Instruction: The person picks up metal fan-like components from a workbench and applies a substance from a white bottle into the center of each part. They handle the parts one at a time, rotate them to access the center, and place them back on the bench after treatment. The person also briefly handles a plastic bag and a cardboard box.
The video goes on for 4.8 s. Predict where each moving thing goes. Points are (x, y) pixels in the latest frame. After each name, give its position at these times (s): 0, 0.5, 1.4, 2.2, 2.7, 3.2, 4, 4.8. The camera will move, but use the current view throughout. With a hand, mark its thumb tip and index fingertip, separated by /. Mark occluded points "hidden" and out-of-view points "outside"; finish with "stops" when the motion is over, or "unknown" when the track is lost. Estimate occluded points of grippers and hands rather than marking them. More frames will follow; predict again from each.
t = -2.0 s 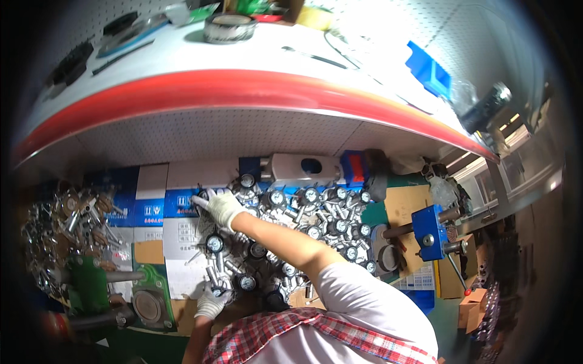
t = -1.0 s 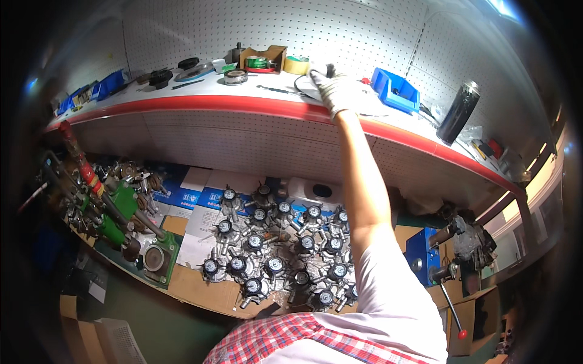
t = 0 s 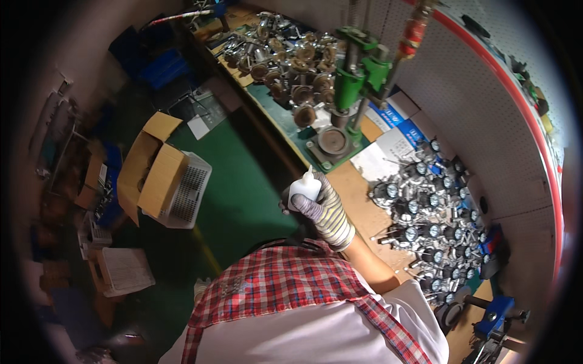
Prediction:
white squeeze bottle: (304, 189) (255, 114) (285, 40) (264, 22) (266, 13) (253, 23) stops
metal blower with tan fan: hidden hidden (268, 16) (273, 22) (258, 8) (256, 18) (257, 19) (261, 21)
left hand: (209, 276)/(201, 279) (203, 193)/(198, 192) (242, 16)/(245, 20) (274, 15)/(271, 22) (253, 4)/(257, 6) (248, 15)/(251, 15) (250, 17)/(253, 16) (254, 19)/(256, 18)
right hand: (298, 196)/(299, 182) (248, 115)/(253, 112) (276, 39)/(287, 42) (259, 22)/(268, 24) (260, 12)/(268, 14) (248, 19)/(255, 26) (250, 18)/(253, 26) (255, 20)/(256, 27)

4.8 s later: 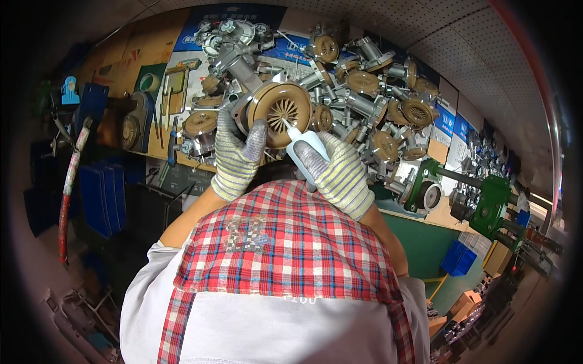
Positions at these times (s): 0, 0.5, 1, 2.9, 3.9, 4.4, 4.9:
white squeeze bottle: (307, 150) (307, 150) (368, 121) (370, 143) (303, 166) (302, 163) (305, 158)
metal blower with tan fan: (280, 114) (280, 113) (279, 89) (301, 33) stops
metal blower with tan fan: hidden hidden hidden (228, 80) (266, 116) stops
left hand: (262, 122)/(245, 102) (263, 121)/(248, 101) (255, 84)/(246, 79) (212, 75)/(218, 71) (270, 139)/(264, 100) (266, 137)/(261, 102) (269, 136)/(267, 103)
right hand: (297, 145)/(300, 149) (297, 144)/(301, 143) (375, 108)/(358, 111) (376, 136)/(361, 129) (293, 164)/(295, 152) (289, 162)/(295, 150) (294, 155)/(300, 144)

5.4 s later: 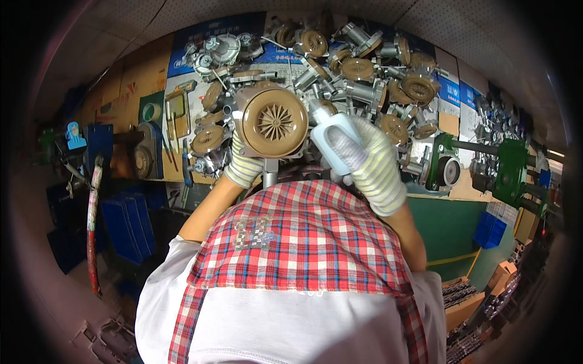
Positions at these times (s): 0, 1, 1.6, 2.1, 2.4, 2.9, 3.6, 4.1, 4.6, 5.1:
white squeeze bottle: (335, 141) (434, 133) (410, 148) (368, 166) (350, 182) (345, 182) (342, 176) (432, 149) (451, 158) (437, 138)
metal blower with tan fan: (223, 49) (223, 49) (226, 43) (276, 103) (306, 134) (312, 138) (306, 134) (298, 100) (329, 69) (333, 73)
left hand: (266, 129)/(274, 107) (295, 43)/(296, 21) (214, 51)/(211, 38) (278, 121)/(277, 85) (317, 165)/(301, 113) (321, 164)/(308, 117) (318, 157)/(305, 113) (313, 136)/(316, 114) (310, 62)/(318, 62) (257, 85)/(255, 72)
right hand: (332, 126)/(323, 130) (443, 120)/(429, 121) (417, 133)/(401, 129) (364, 158)/(356, 148) (340, 183)/(340, 165) (335, 181)/(340, 159) (332, 172)/(333, 160) (442, 135)/(423, 132) (460, 147)/(442, 146) (446, 127)/(429, 124)

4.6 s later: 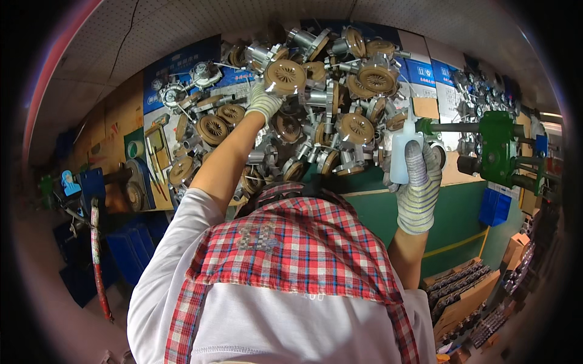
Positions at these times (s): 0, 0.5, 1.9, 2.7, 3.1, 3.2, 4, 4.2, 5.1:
white squeeze bottle: (406, 153) (388, 134) (227, 206) (225, 203) (227, 201) (225, 200) (330, 166) (331, 166) (273, 218)
metal blower with tan fan: hidden hidden (194, 178) (198, 173) (198, 172) (198, 171) (196, 42) (209, 40) (203, 43)
metal blower with tan fan: (205, 75) (205, 75) (205, 75) (205, 75) (205, 75) (205, 75) (205, 75) (205, 75) (174, 64)
left hand: (265, 76)/(274, 75) (209, 116)/(207, 102) (192, 187)/(176, 166) (197, 185)/(180, 163) (197, 184)/(182, 162) (196, 183)/(181, 162) (191, 42)/(185, 39) (202, 41)/(200, 37) (155, 68)/(168, 65)
right hand: (413, 140)/(396, 140) (393, 120)/(379, 119) (214, 204)/(224, 192) (213, 201)/(223, 191) (215, 199)/(224, 188) (214, 197)/(223, 187) (338, 152)/(328, 154) (340, 150)/(331, 157) (270, 207)/(279, 200)

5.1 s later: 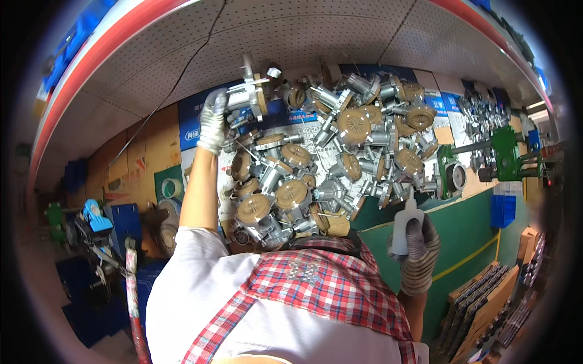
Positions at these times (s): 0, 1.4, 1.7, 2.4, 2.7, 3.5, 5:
white squeeze bottle: (407, 229) (357, 248) (355, 248) (363, 229) (400, 208) (404, 220) (377, 249)
metal blower with tan fan: (250, 94) (316, 216) (316, 218) (304, 199) (261, 107) (274, 111) (274, 111)
metal blower with tan fan: (227, 139) (227, 139) (227, 139) (227, 139) (225, 131) (222, 117) (326, 214)
left hand: (226, 95)/(233, 95) (299, 204)/(315, 186) (302, 206)/(317, 187) (299, 193)/(304, 172) (221, 109)/(245, 113) (236, 109)/(225, 105) (330, 231)/(322, 195)
right hand: (413, 217)/(402, 216) (349, 250)/(345, 236) (347, 249)/(344, 237) (361, 224)/(350, 216) (404, 195)/(392, 197) (413, 208)/(402, 213) (375, 248)/(366, 236)

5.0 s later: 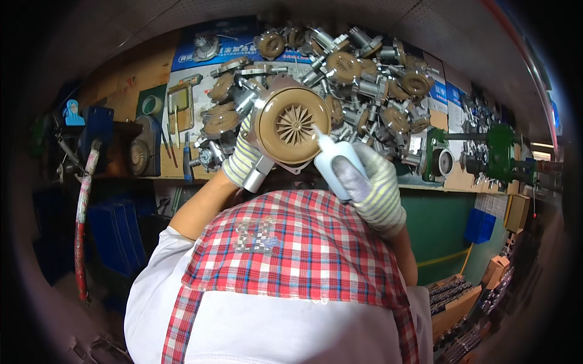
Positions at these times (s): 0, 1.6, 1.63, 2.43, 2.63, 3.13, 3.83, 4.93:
white squeeze bottle: (340, 167) (316, 146) (320, 143) (364, 137) (361, 138) (347, 123) (319, 154) (322, 160)
metal blower with tan fan: (291, 125) (281, 121) (279, 118) (250, 29) stops
metal blower with tan fan: (206, 47) (206, 47) (206, 47) (206, 47) (206, 47) (188, 31) (276, 116) (285, 126)
left hand: (293, 149)/(293, 109) (276, 135)/(279, 109) (274, 132)/(279, 108) (253, 35)/(245, 33) (233, 32)/(229, 25) (187, 35)/(189, 38) (282, 143)/(272, 103) (286, 149)/(281, 112)
right hand: (336, 158)/(330, 153) (309, 150)/(303, 137) (308, 148)/(304, 136) (363, 128)/(364, 138) (360, 129)/(361, 139) (347, 115)/(348, 122) (313, 151)/(311, 136) (313, 152)/(311, 142)

